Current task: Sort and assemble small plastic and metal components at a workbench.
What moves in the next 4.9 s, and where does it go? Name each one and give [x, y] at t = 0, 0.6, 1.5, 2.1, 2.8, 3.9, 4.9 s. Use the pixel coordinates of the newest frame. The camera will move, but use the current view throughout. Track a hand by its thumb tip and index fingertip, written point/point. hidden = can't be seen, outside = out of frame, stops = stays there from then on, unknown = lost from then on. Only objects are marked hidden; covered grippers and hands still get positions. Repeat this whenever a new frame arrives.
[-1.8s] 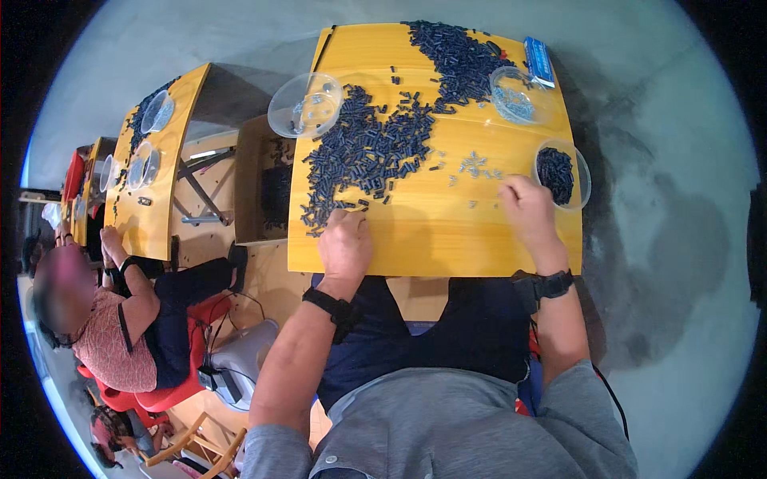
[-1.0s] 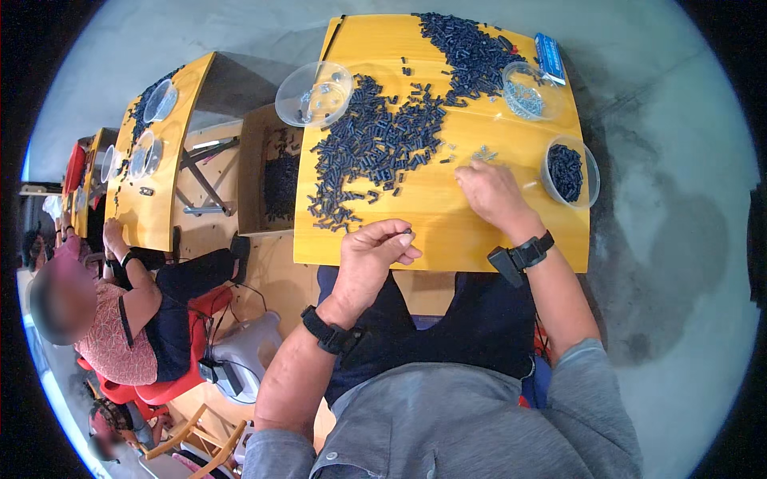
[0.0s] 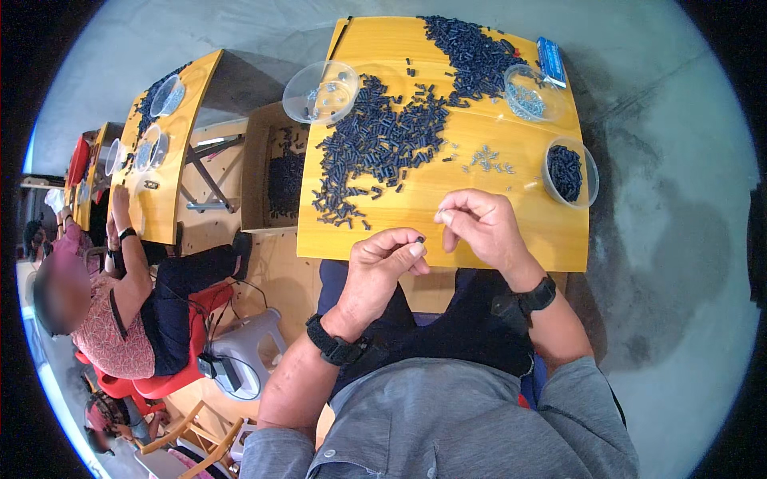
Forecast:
dark blue plastic sleeve: [421, 239] [421, 248] [418, 250] [424, 258] [430, 265] [411, 251] [408, 252]
small metal insert: [440, 212] [424, 246] hidden hidden hidden hidden hidden
dark blue plastic piece: [399, 188] [399, 188] [399, 188] [399, 188] hidden [415, 251] [409, 251]
left hand: [416, 247]/[421, 240] [417, 257]/[423, 250] [415, 256]/[422, 251] [421, 273]/[428, 272] [428, 271]/[432, 270] [406, 260]/[412, 250] [403, 260]/[409, 253]
right hand: [447, 214]/[441, 215] [434, 245]/[425, 247] [431, 252]/[427, 248] [437, 270]/[431, 269] [401, 196]/[401, 187] [430, 236]/[419, 243] [421, 236]/[415, 248]

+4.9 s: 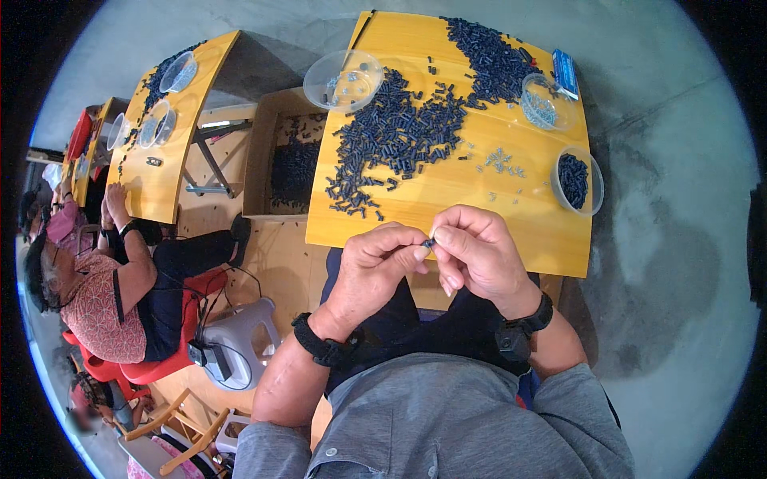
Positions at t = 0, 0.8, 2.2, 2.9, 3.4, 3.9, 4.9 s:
dark blue plastic sleeve: [427, 243] [426, 246] [436, 236] [433, 239] [436, 244] [441, 249] [453, 254]
dark blue plastic piece: [433, 241] hidden [451, 228] [447, 237] [443, 241] [446, 246] hidden
left hand: [421, 251]/[428, 244] [420, 253]/[426, 248] [430, 244]/[437, 237] [428, 246]/[435, 242] [430, 251]/[436, 246] [436, 254]/[443, 251] [445, 261]/[453, 262]

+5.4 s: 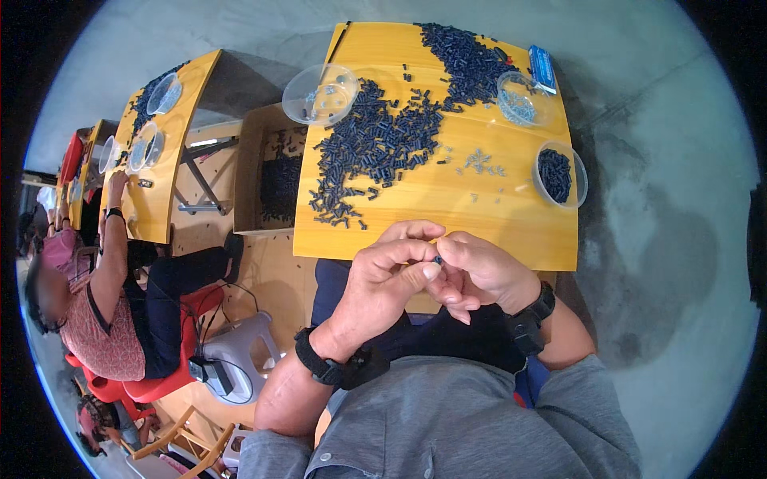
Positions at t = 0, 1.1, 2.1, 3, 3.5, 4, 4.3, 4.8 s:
dark blue plastic sleeve: hidden hidden hidden hidden [373, 194] [406, 245] [410, 261] [405, 253]
left hand: [433, 267]/[440, 259] [421, 268]/[434, 254] [349, 219]/[348, 215] [358, 192]/[357, 191] [368, 201]/[371, 197] [404, 251]/[407, 248] [411, 267]/[413, 263] [406, 261]/[407, 254]
right hand: [444, 226]/[442, 286] [417, 243]/[426, 282] [545, 159]/[547, 165] [451, 225]/[462, 228] [475, 210]/[481, 214] [489, 210]/[492, 211] [478, 198]/[482, 197] [478, 185]/[480, 187]

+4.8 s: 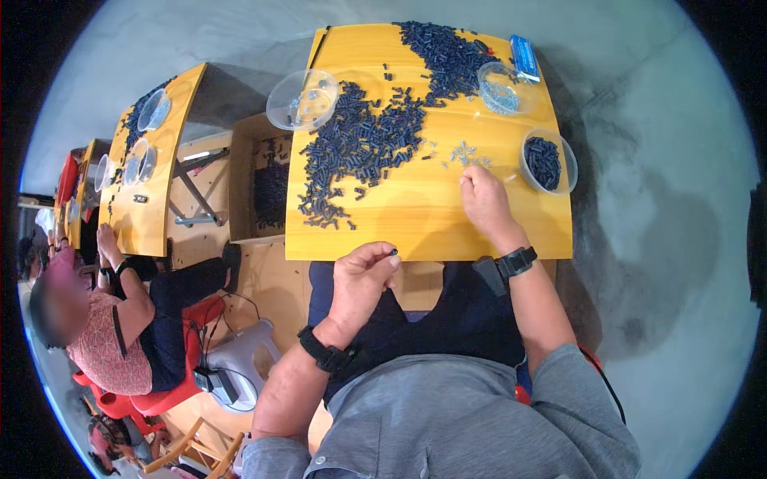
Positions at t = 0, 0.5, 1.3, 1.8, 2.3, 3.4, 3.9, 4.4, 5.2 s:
small metal insert: hidden [464, 173] [454, 191] [454, 193] [444, 204] [404, 257] hidden hidden hidden
right hand: [465, 178]/[467, 180] [471, 171]/[464, 171] [469, 189]/[458, 185] [467, 191]/[454, 188] [459, 198]/[447, 197] [412, 250]/[409, 253] [410, 251]/[410, 253] [409, 253]/[405, 255] [403, 253]/[400, 251]

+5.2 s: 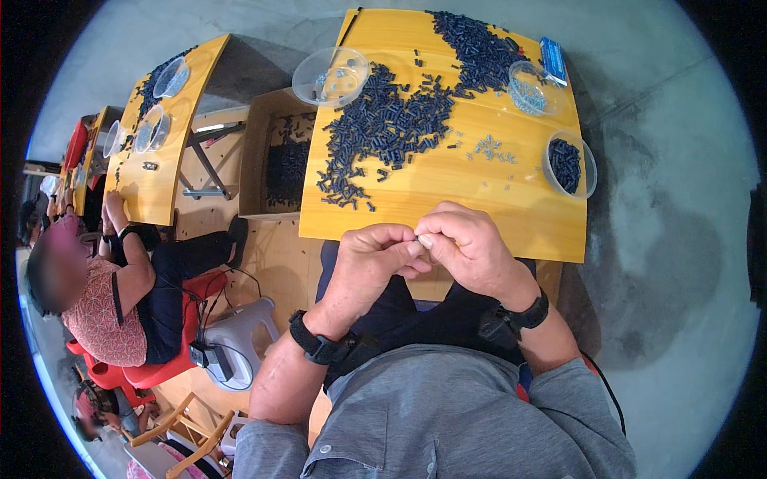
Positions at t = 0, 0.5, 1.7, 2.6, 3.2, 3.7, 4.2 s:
left hand: [416, 243]/[422, 242] [415, 243]/[423, 240] [418, 249]/[425, 250] [426, 262]/[434, 264] [436, 267]/[440, 264] [431, 260]/[437, 258] [424, 251]/[429, 251]
right hand: [428, 238]/[425, 235] [429, 241]/[430, 238] [433, 249]/[431, 243] [444, 262]/[439, 258] [388, 187]/[389, 185] [395, 187]/[395, 186] [398, 182]/[404, 179]

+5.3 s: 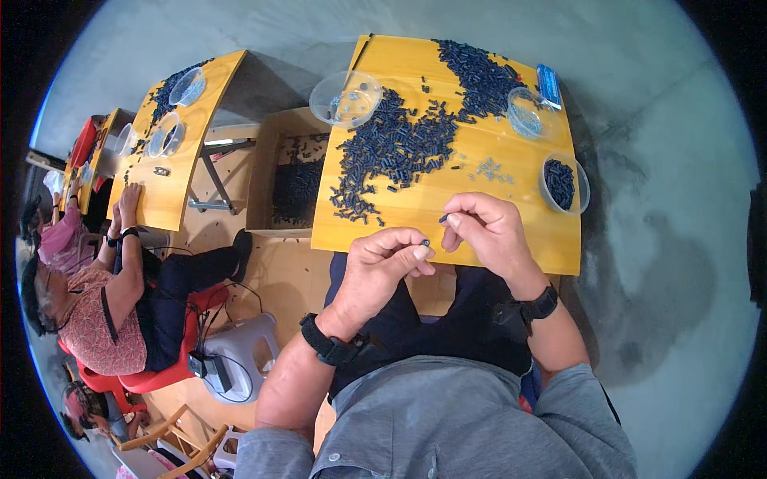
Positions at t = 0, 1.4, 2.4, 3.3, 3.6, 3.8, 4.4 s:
dark blue plastic sleeve: [425, 242] hidden hidden [433, 251] [434, 262] [436, 269] hidden
left hand: [421, 250]/[426, 243] [423, 251]/[432, 251] [423, 250]/[432, 248] [428, 259]/[436, 253] [431, 268]/[441, 266] [432, 271]/[443, 268] [428, 275]/[436, 273]
right hand: [454, 216]/[447, 213] [437, 246]/[432, 244] [433, 240]/[428, 243] [440, 222]/[438, 277] [433, 235]/[438, 286] [425, 239]/[437, 291] [423, 252]/[421, 283]

